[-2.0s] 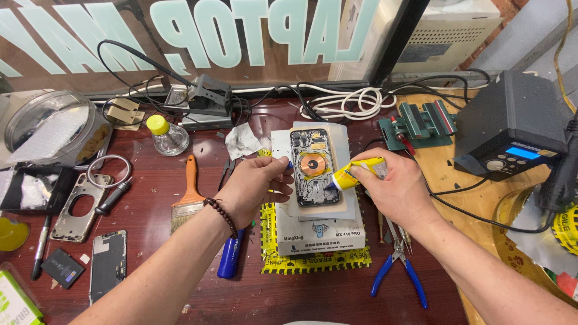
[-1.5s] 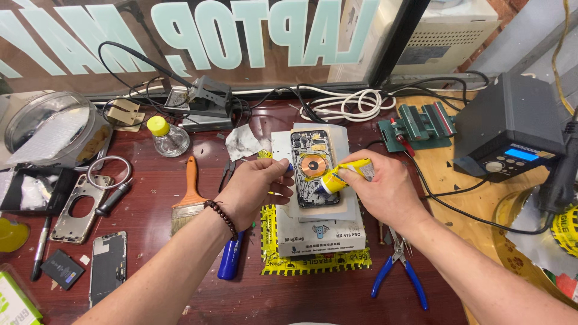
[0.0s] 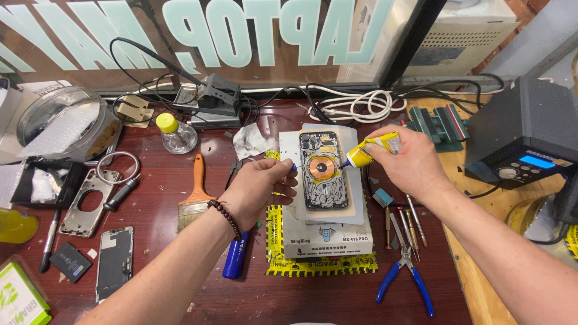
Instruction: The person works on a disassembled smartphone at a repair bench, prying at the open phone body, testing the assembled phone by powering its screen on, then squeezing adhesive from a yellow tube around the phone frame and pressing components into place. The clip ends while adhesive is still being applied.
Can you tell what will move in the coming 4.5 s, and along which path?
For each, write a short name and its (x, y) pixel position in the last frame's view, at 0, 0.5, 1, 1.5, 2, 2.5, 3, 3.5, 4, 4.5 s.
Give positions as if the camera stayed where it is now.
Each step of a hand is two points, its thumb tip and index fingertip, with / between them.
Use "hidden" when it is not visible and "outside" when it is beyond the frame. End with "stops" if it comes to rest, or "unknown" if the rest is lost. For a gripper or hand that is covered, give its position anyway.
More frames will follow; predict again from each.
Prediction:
yellow adhesive tube: (372, 150) (370, 137) (370, 134) (354, 134) (340, 132) (334, 131) (336, 129) (328, 125) (340, 127) (340, 121)
small blue tube cap: (294, 167) (290, 163) (288, 161) (284, 163) stops
left hand: (288, 162)/(293, 178) (286, 157)/(290, 173) (283, 156)/(288, 171) (280, 158)/(284, 172) stops
right hand: (368, 147)/(369, 140) (366, 135)/(368, 128) (367, 132)/(369, 124) (352, 132)/(354, 125) (337, 129)/(339, 122) (331, 127)/(333, 119) (333, 126)/(336, 119) (326, 122)/(328, 113) (338, 125)/(342, 116) (337, 117)/(342, 111)

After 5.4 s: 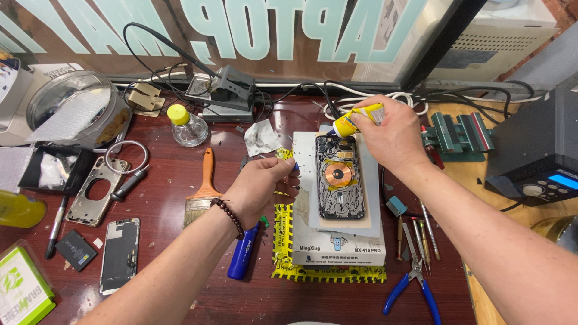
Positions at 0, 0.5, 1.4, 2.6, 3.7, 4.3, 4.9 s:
yellow adhesive tube: (357, 120) (382, 126) (389, 132) (396, 150) (402, 184) (406, 192) (407, 208)
small blue tube cap: (296, 166) (301, 166) (305, 168) (304, 172) (311, 184) (311, 190) (311, 198)
left hand: (291, 161)/(295, 177) (297, 161)/(300, 177) (300, 163)/(303, 178) (299, 166)/(303, 181) (307, 178)/(309, 193) (305, 184)/(310, 201) (305, 193)/(310, 208)
right hand: (354, 116)/(359, 109) (379, 122)/(385, 115) (387, 129)/(393, 123) (394, 146)/(399, 140) (400, 181)/(400, 172) (405, 191)/(407, 180) (405, 205)/(404, 195)

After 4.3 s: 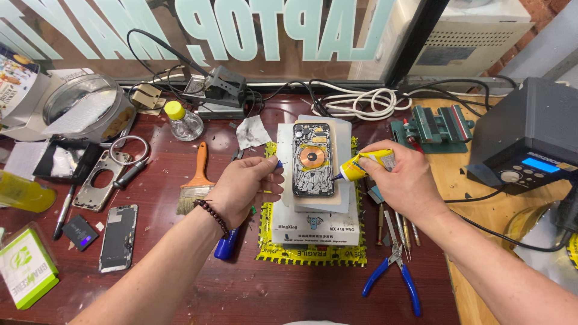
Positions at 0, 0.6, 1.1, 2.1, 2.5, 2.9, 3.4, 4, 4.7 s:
yellow adhesive tube: (365, 165) (363, 178) (353, 172) (317, 149) (355, 150) (407, 155) (382, 115) (187, 164) (219, 171)
small blue tube cap: (279, 164) (279, 171) (269, 173) (256, 164) (252, 164) (242, 171) (261, 150) (254, 132) (246, 106)
left hand: (274, 158)/(279, 174) (272, 166)/(278, 181) (263, 168)/(267, 182) (252, 159)/(256, 173) (247, 158)/(251, 172) (238, 166)/(242, 180) (251, 145)/(261, 157) (189, 146)/(204, 153) (224, 181)/(234, 183)
right hand: (364, 164)/(367, 154) (361, 174)/(362, 166) (349, 169)/(353, 161) (316, 147)/(320, 138) (352, 148)/(353, 143) (418, 147)/(406, 146) (383, 114)/(386, 104) (199, 174)/(192, 144) (251, 94)/(247, 92)

